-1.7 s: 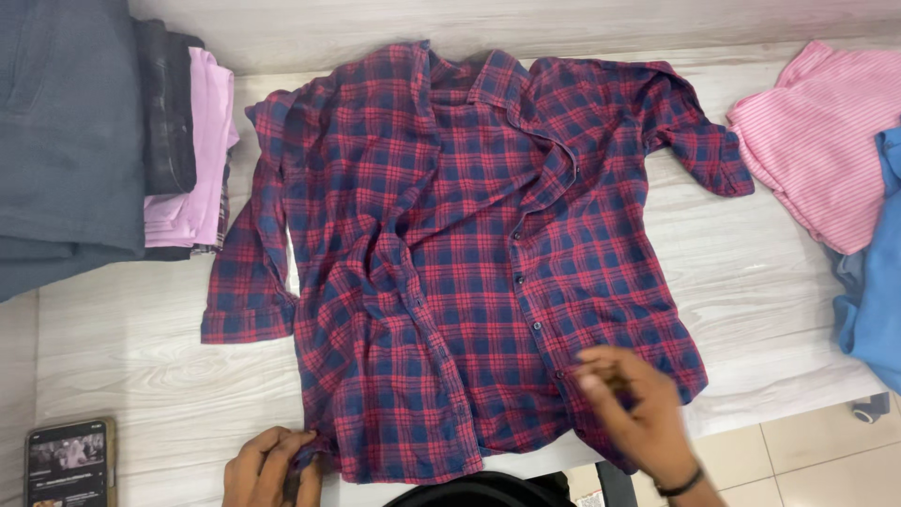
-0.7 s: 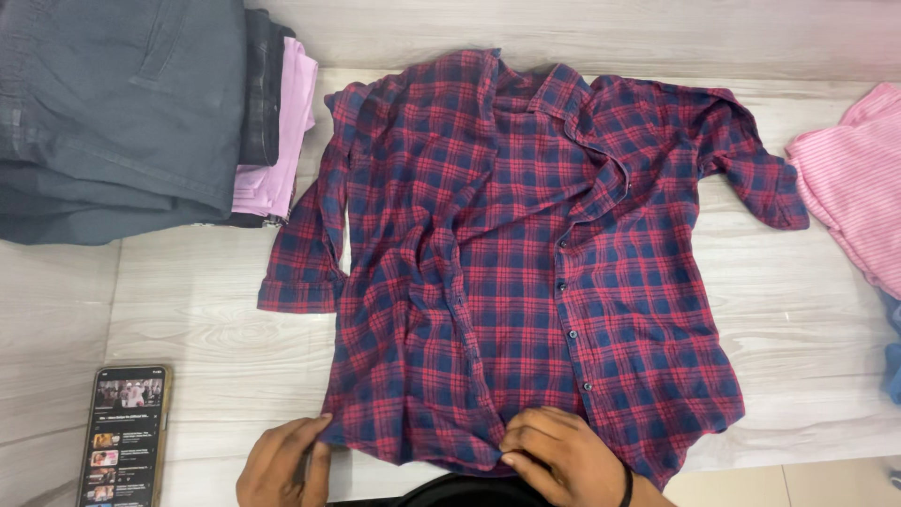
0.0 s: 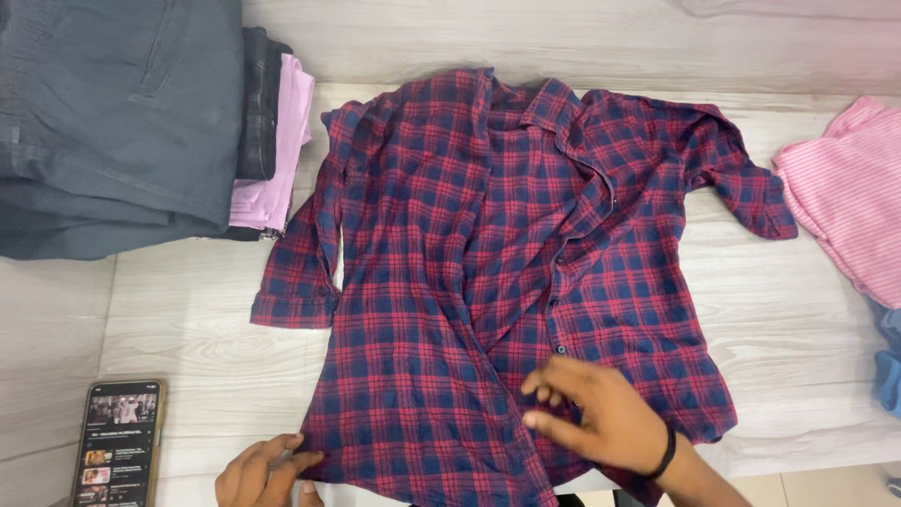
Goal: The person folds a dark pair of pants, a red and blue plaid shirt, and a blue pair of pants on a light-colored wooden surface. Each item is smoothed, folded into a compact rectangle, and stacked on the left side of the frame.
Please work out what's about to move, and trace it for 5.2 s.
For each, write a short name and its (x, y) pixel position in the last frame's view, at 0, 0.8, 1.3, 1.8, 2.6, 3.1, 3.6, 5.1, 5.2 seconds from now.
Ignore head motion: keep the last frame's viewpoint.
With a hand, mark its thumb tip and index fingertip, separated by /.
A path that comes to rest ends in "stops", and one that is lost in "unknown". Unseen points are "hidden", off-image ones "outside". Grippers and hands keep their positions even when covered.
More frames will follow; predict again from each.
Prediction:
red and blue plaid shirt: (514, 282) (492, 278) (496, 275) (519, 269) (512, 268) (514, 265) (519, 269) (498, 266) (504, 262)
left hand: (312, 471)/(314, 457) (436, 437)/(375, 354) (435, 438)/(377, 355) (452, 369)/(427, 310) (589, 139)/(564, 135) (582, 154)/(572, 125) (586, 114)/(583, 99) (560, 139)/(564, 75) (579, 175)/(585, 113)
right hand: (529, 415)/(531, 393) (468, 96)/(492, 99) (497, 149)/(514, 109) (672, 328)/(695, 295) (565, 434)/(587, 406) (607, 432)/(623, 433) (601, 434)/(612, 436) (613, 416)/(615, 393) (671, 406)/(682, 376)

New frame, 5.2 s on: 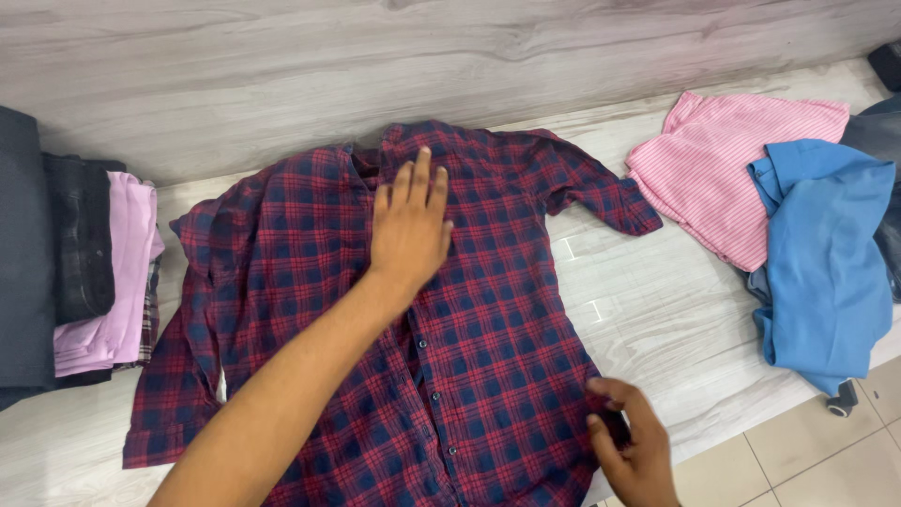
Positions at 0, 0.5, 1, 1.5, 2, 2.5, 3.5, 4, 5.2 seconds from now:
red and blue plaid shirt: (398, 328) (403, 327) (410, 323) (410, 318) (404, 324) (416, 330) (365, 358) (368, 344) (395, 327)
left hand: (451, 226)/(439, 171) outside/(526, 421) outside/(521, 416) outside/(526, 497) outside/(495, 503) (270, 407)/(242, 379) outside (368, 387)/(364, 325) (228, 324)/(205, 297)
right hand: (590, 425)/(592, 392) (622, 451)/(617, 412) (657, 424)/(663, 405) (637, 428)/(647, 406) (632, 439)/(636, 422) (581, 442)/(589, 407) (385, 421)/(375, 374) (409, 263)/(346, 293) (417, 293)/(420, 255)

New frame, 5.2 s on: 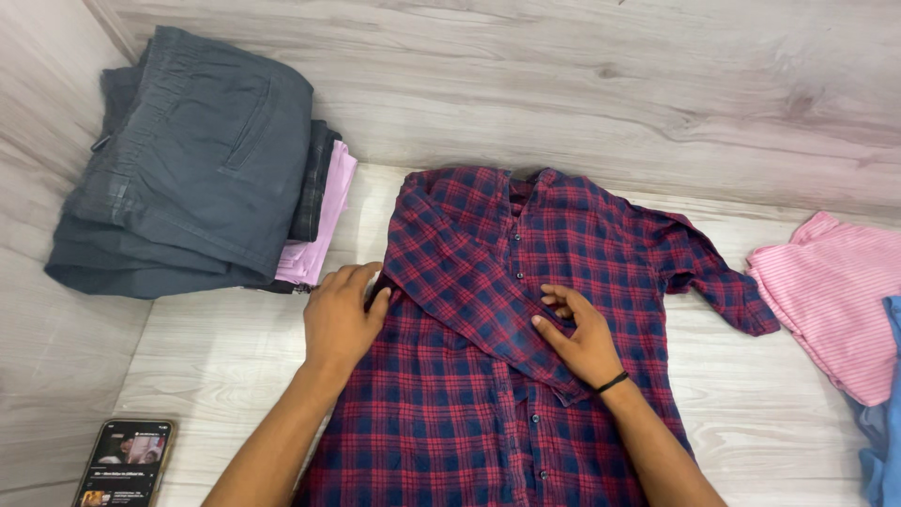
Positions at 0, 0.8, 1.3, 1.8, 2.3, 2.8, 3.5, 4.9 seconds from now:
red and blue plaid shirt: (510, 342) (505, 341) (510, 339) (511, 350) (503, 363) (499, 361) (507, 351) (517, 350)
left hand: (385, 292)/(376, 265) (367, 285)/(365, 246) (390, 280)/(390, 247) (447, 361)/(434, 299) (435, 406)/(424, 335) (437, 410)/(421, 333) (434, 404)/(417, 325) (433, 401)/(420, 325)
right hand: (536, 319)/(546, 288) (577, 339)/(584, 308) (563, 342)/(573, 310) (537, 377)/(562, 320) (563, 343)/(586, 301) (458, 261)/(461, 216) (611, 252)/(625, 224) (838, 283)/(875, 277)

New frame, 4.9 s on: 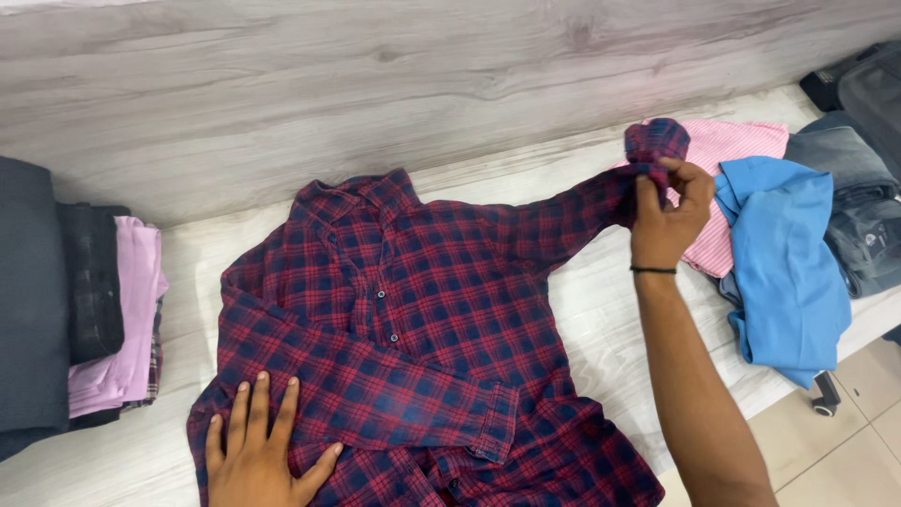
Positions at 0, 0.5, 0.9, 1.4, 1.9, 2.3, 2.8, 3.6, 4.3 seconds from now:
red and blue plaid shirt: (401, 355) (391, 359) (392, 360) (379, 358) (390, 357) (394, 362) (394, 361) (388, 369) (399, 371)
left hand: (337, 445)/(291, 376) (336, 446)/(287, 381) (335, 447)/(287, 381) (331, 449)/(281, 387) (321, 435)/(248, 382) (321, 398)/(263, 336) (313, 358)/(260, 298) outside/(219, 483) outside
right hand: (636, 183)/(658, 169) (448, 347)/(451, 311) (414, 316)/(417, 260) (367, 375)/(350, 346) (426, 327)/(437, 260) (418, 289)/(424, 226) (406, 253)/(411, 199) (576, 397)/(593, 352) (586, 437)/(602, 388)

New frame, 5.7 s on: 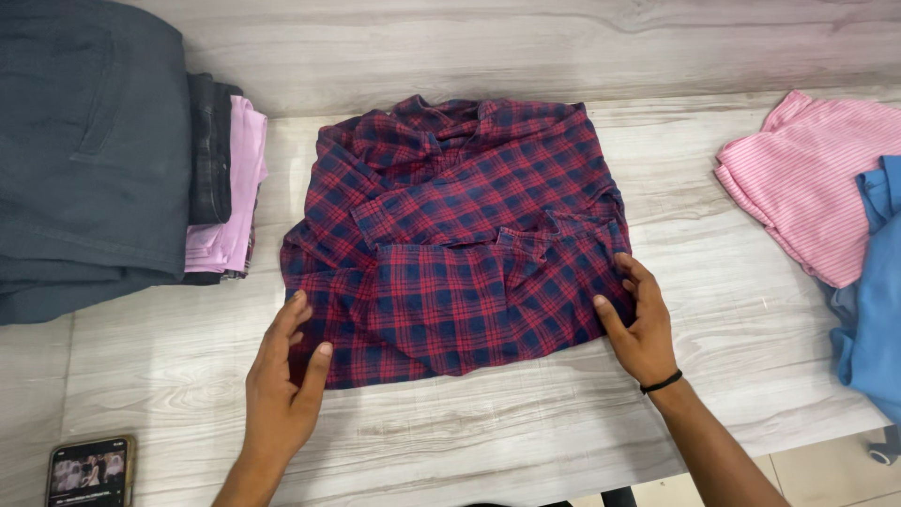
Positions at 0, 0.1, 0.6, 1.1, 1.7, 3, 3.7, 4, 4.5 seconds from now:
red and blue plaid shirt: (460, 246) (463, 246) (452, 256) (462, 248) (461, 246) (449, 298) (448, 324) stops
left hand: (322, 343)/(295, 295) (318, 334)/(292, 292) (305, 306)/(289, 291) (285, 286)/(275, 260) (293, 272)/(288, 231) (411, 456)/(394, 361) (390, 470)/(362, 387) (345, 482)/(345, 412) outside/(273, 464)
right hand: (600, 295)/(625, 252) (600, 291)/(623, 252) (581, 242)/(594, 237) (641, 234)/(638, 226) (628, 234)/(646, 203) (519, 429)/(517, 353) (580, 431)/(586, 357) (608, 465)/(600, 388) (644, 444)/(643, 425)

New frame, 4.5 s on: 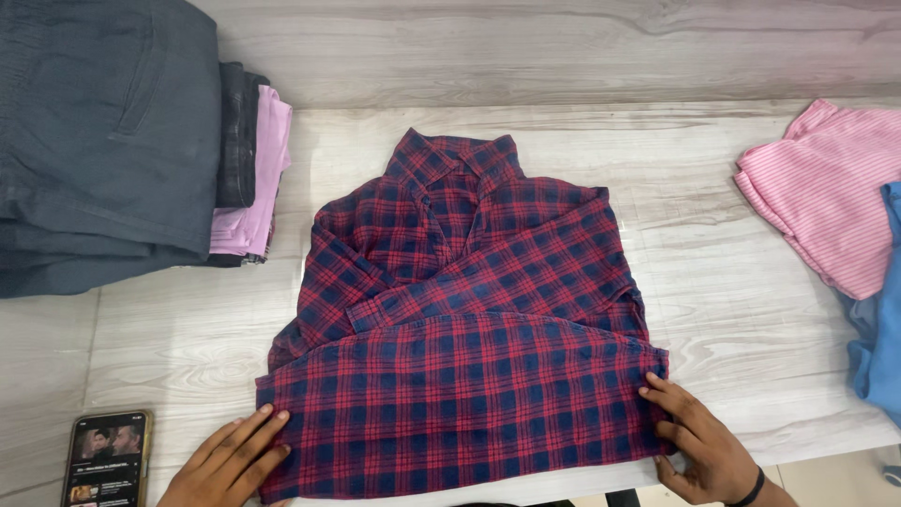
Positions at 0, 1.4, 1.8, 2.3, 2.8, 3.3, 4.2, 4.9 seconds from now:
red and blue plaid shirt: (462, 324) (468, 306) (469, 306) (469, 305) (466, 301) (462, 306) (469, 303) (454, 345)
left hand: (281, 489)/(285, 445) (267, 307)/(276, 304) (288, 318)/(263, 289) (443, 403)/(418, 314) (418, 412)/(387, 319) (366, 395)/(334, 322) (407, 230)/(405, 181) (368, 385)/(394, 364)
right hand: (656, 456)/(657, 437) (671, 296)/(656, 290) (644, 293)/(654, 272) (488, 385)/(484, 321) (549, 379)/(559, 306) (586, 362)/(598, 299) (517, 225)/(520, 192) (554, 375)/(523, 336)

